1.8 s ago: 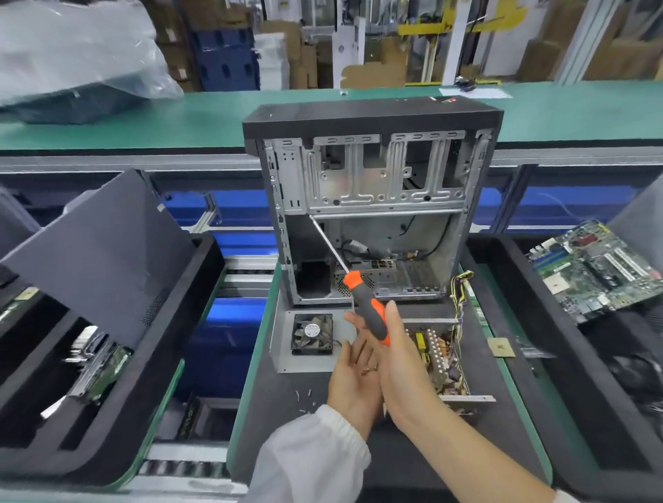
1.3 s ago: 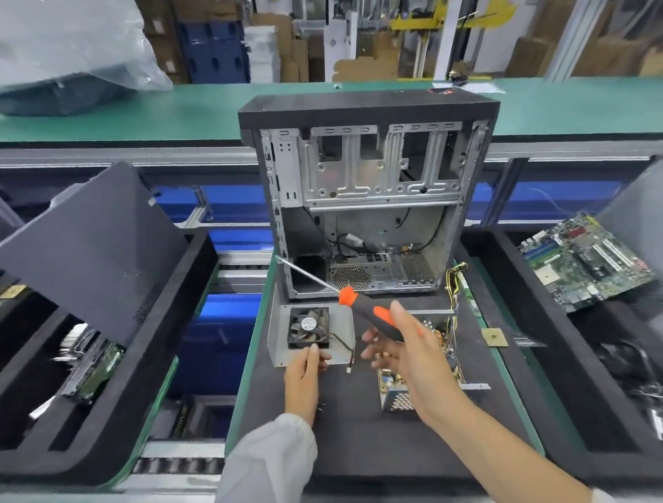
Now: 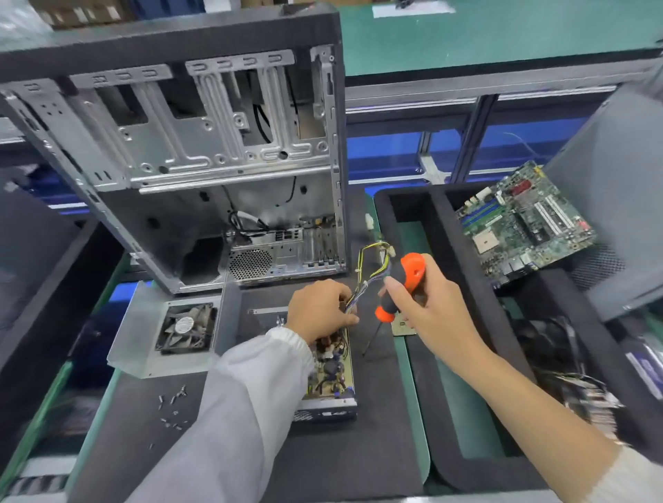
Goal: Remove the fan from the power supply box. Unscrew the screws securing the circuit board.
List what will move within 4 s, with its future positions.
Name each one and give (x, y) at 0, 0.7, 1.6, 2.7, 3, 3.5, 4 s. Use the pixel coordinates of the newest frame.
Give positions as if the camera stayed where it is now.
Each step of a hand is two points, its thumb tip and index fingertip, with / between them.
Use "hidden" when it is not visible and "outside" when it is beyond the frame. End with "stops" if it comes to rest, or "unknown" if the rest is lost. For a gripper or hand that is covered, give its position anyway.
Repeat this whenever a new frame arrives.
orange and black screwdriver: (390, 306) (395, 307) (391, 311) (369, 306) (392, 300) (394, 288) (373, 297)
open power supply box with circuit board and wires: (319, 363) (313, 366) (284, 347) (304, 367) stops
left hand: (357, 316)/(343, 313) (358, 326)/(352, 314) (345, 324)/(345, 316) (343, 314)/(337, 315) (324, 301)/(321, 307) (321, 299)/(318, 295) (313, 301)/(321, 292)
right hand: (386, 279)/(403, 286) (390, 282)/(415, 292) (365, 326)/(356, 309) (354, 310)/(350, 300) (362, 290)/(365, 308) (366, 285)/(392, 302) (348, 297)/(369, 310)

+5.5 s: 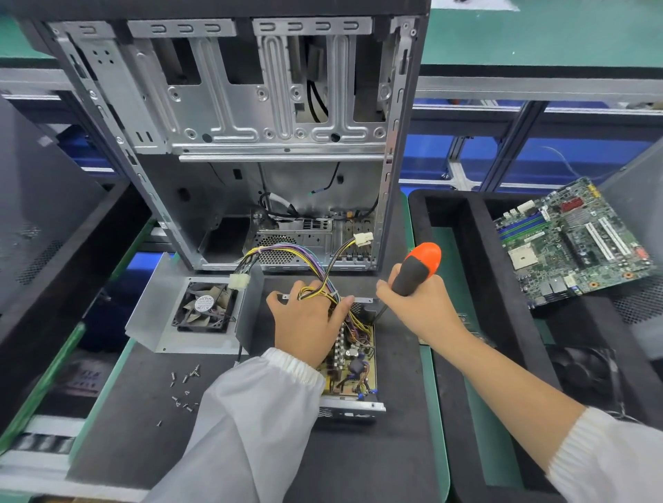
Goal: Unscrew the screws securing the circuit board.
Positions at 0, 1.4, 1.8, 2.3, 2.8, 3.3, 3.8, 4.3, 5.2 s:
orange and black screwdriver: (403, 285) (377, 270) (378, 273) (379, 270) (383, 274) (383, 276) (382, 272) (385, 285) (384, 296)
left hand: (347, 294)/(327, 321) (393, 286)/(397, 264) (390, 285)/(396, 266) (389, 286)/(392, 270) (393, 295)/(397, 280) (395, 294)/(405, 282) (398, 296)/(403, 287) (396, 298)/(406, 286) (392, 305)/(395, 293)
right hand: (381, 283)/(402, 298) (359, 291)/(358, 292) (400, 245)/(403, 260) (358, 262)/(384, 245) (384, 276)/(383, 261) (394, 269)/(371, 261) (382, 274)/(386, 260) (391, 265)/(381, 251) (385, 268)/(377, 256)

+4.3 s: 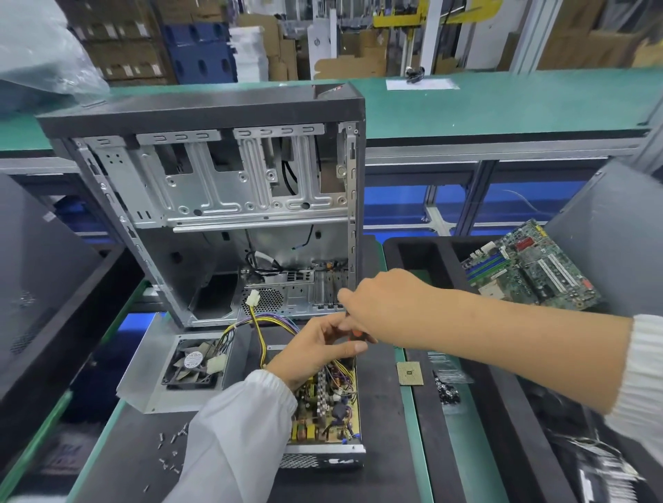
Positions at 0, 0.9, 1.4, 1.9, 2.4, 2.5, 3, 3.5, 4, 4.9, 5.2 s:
orange and black screwdriver: (355, 330) (356, 340) (356, 335) (356, 336) (352, 332) (351, 320) (356, 339) (356, 331) (367, 333) (400, 350) (384, 354)
left hand: (367, 341)/(374, 329) (366, 348)/(368, 336) (367, 349)/(371, 337) (366, 352)/(369, 335) (365, 349)/(369, 337) (365, 347)/(369, 341) (365, 348)/(371, 337) (367, 346)/(369, 327) (360, 349)/(366, 318) (343, 360)/(335, 355) (346, 366)/(334, 368)
right hand: (358, 311)/(350, 299) (354, 315)/(347, 304) (361, 326)/(343, 308) (369, 335)/(339, 314) (367, 344)/(338, 316) (345, 331)/(345, 299) (349, 312)/(353, 303) (365, 345)/(338, 317) (368, 315)/(363, 311) (405, 350)/(423, 338) (376, 381)/(381, 381)

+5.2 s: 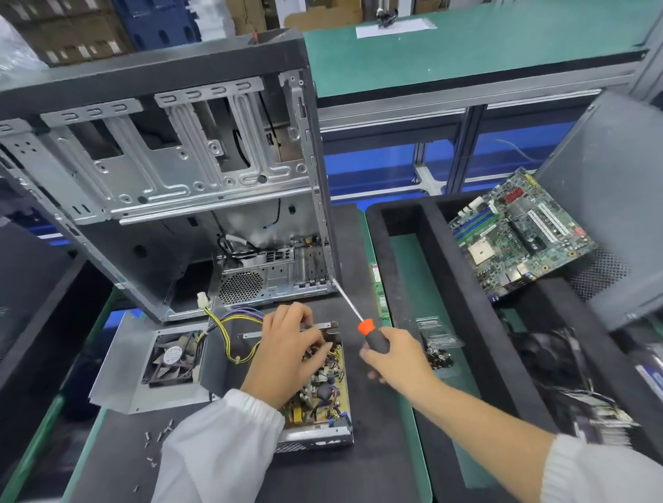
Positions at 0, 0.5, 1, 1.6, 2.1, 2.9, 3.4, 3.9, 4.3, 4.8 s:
orange and black screwdriver: (368, 329) (348, 329) (348, 327) (353, 328) (385, 316) (353, 319) (340, 324) (320, 317) (316, 321) (328, 324)
left hand: (329, 346)/(316, 349) (323, 331)/(317, 348) (323, 330)/(316, 347) (322, 330)/(319, 345) (323, 328)/(318, 346) (319, 319)/(315, 351) (324, 325)/(320, 339) (343, 325)/(334, 307) (346, 329)/(345, 322) (340, 331)/(336, 313)
right hand: (362, 356)/(367, 356) (340, 341)/(352, 355) (338, 342)/(345, 352) (340, 345)/(349, 349) (379, 323)/(387, 293) (350, 311)/(351, 293) (326, 296)/(328, 288) (293, 284)/(310, 270) (302, 282)/(307, 277) (309, 295)/(307, 289)

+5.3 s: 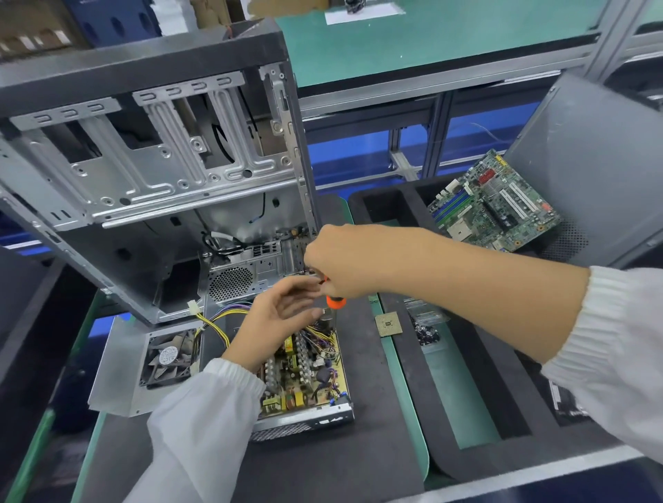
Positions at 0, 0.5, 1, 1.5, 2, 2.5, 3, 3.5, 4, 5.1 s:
orange and black screwdriver: (336, 300) (331, 277) (342, 298) (364, 310) (372, 332) (355, 342) (319, 344) (334, 350) (337, 366) (345, 366)
left hand: (322, 314)/(319, 285) (326, 339)/(335, 338) (300, 336)/(323, 341) (338, 394)/(341, 388) (323, 359)/(319, 345) (321, 351)/(325, 338) (319, 359)/(322, 358) (346, 368)/(338, 361) (341, 373)/(329, 364) (340, 362)/(349, 357)
right hand: (327, 274)/(332, 273) (322, 239)/(336, 244) (339, 288)/(343, 270) (367, 291)/(379, 284) (374, 310)/(383, 302) (352, 331)/(362, 317) (309, 366)/(314, 339) (324, 379)/(312, 338) (346, 345)/(312, 352) (366, 350)/(318, 326)

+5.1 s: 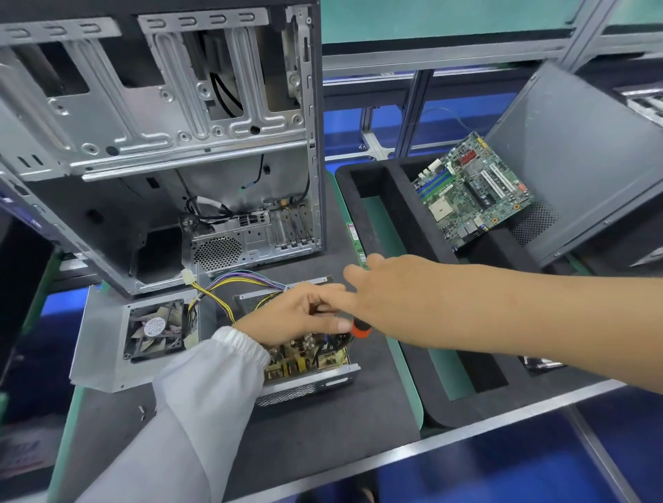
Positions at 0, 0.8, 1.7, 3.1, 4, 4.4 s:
orange and black screwdriver: (360, 327) (357, 325) (348, 325) (353, 332) (346, 326) (348, 326)
left hand: (353, 324)/(365, 318) (362, 352)/(363, 333) (353, 349)/(352, 331) (341, 350)/(351, 326) (352, 355)/(334, 348) (355, 346)/(337, 331)
right hand: (383, 310)/(333, 289) (346, 345)/(330, 302) (335, 340)/(318, 303) (380, 315)/(328, 312) (349, 319)/(338, 302) (333, 295)/(341, 298)

